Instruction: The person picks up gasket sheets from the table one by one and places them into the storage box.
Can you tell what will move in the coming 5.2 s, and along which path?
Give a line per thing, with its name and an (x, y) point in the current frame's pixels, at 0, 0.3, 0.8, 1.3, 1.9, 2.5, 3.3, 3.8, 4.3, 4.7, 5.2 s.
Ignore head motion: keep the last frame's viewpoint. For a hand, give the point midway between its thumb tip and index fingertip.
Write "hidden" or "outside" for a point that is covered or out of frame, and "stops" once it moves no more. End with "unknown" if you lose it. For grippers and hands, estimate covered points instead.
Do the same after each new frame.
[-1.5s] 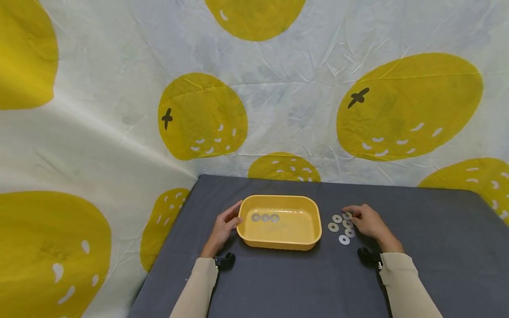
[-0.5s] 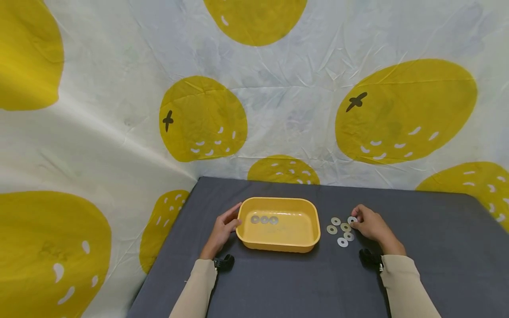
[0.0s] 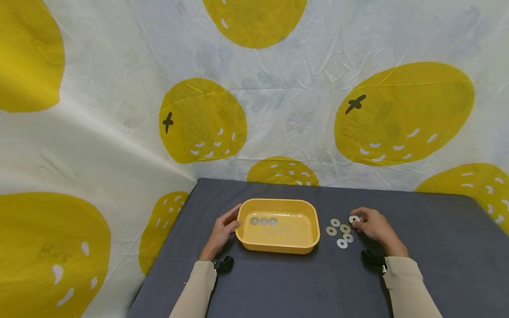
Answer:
round metal gasket: (354, 219) (353, 215) (349, 211) (349, 209) (345, 208) (336, 206) (307, 211) (291, 211) (284, 213) (282, 215) (282, 218)
right hand: (359, 220) (357, 219) (353, 214) (353, 211) (349, 211) (339, 208) (310, 214) (293, 214) (286, 216) (285, 218) (285, 220)

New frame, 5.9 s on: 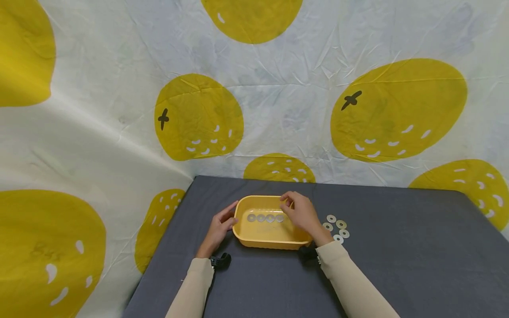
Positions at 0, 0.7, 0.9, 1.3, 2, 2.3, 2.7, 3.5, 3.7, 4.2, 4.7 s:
round metal gasket: (341, 224) (341, 224) (341, 224) (341, 224) (341, 223) (340, 224) (341, 222) (339, 218) (339, 218) (337, 214) (338, 211)
right hand: (286, 205) (343, 208) (347, 212) (353, 224) (352, 227) (350, 228) (350, 227) (341, 218) (342, 218) (341, 216) (341, 213)

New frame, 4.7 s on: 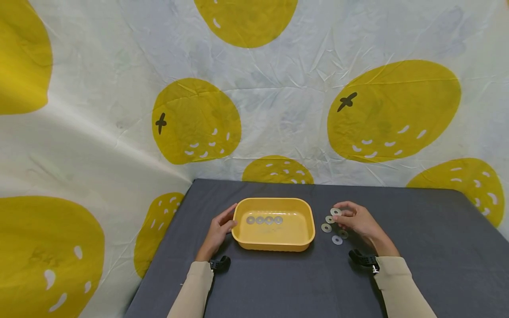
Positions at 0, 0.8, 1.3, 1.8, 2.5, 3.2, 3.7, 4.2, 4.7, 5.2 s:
round metal gasket: (336, 212) (331, 208) (327, 208) (312, 210) (287, 211) (266, 215) (256, 217) (249, 221) (248, 225) (250, 229)
right hand: (339, 214) (334, 211) (330, 210) (315, 214) (290, 214) (268, 217) (257, 221) (252, 225) (251, 228) (252, 223)

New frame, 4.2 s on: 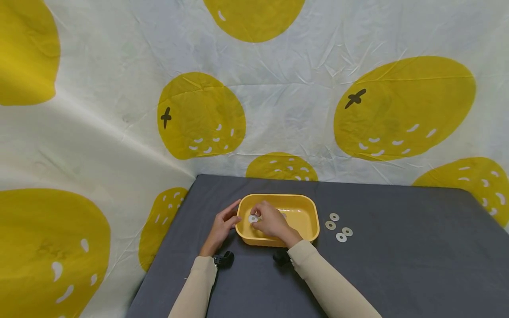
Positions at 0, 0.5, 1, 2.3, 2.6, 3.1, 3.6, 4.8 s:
right hand: (256, 222) (256, 225) (257, 220) (341, 214) stops

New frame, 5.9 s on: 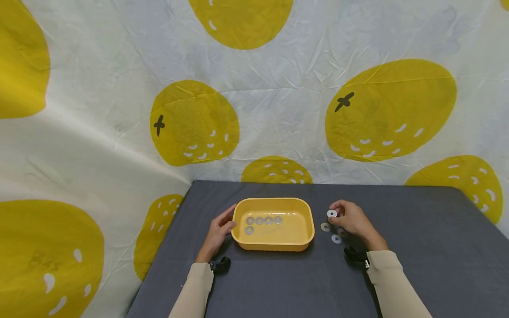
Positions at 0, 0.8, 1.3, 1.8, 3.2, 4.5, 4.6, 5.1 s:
round metal gasket: (332, 214) (327, 211) (324, 208) (321, 208) (291, 218) (261, 223) stops
right hand: (336, 217) (332, 212) (329, 210) (324, 210) (294, 222) (264, 227) stops

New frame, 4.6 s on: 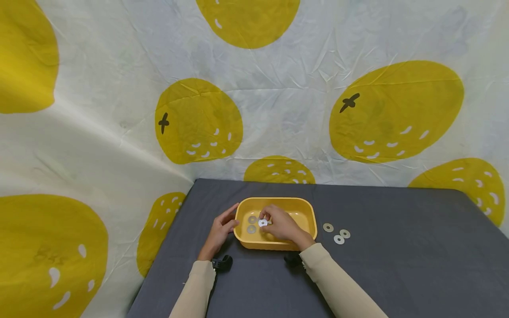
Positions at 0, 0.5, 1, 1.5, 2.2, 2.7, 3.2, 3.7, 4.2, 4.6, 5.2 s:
round metal gasket: (328, 228) (328, 228) (328, 228) (328, 228) (328, 228) (328, 227) (328, 228) (328, 225) (327, 217) (325, 214) (321, 210)
right hand: (265, 227) (265, 229) (265, 224) (291, 209) (332, 222) (334, 229) (334, 230) (329, 227) (330, 219) (327, 216) (324, 212)

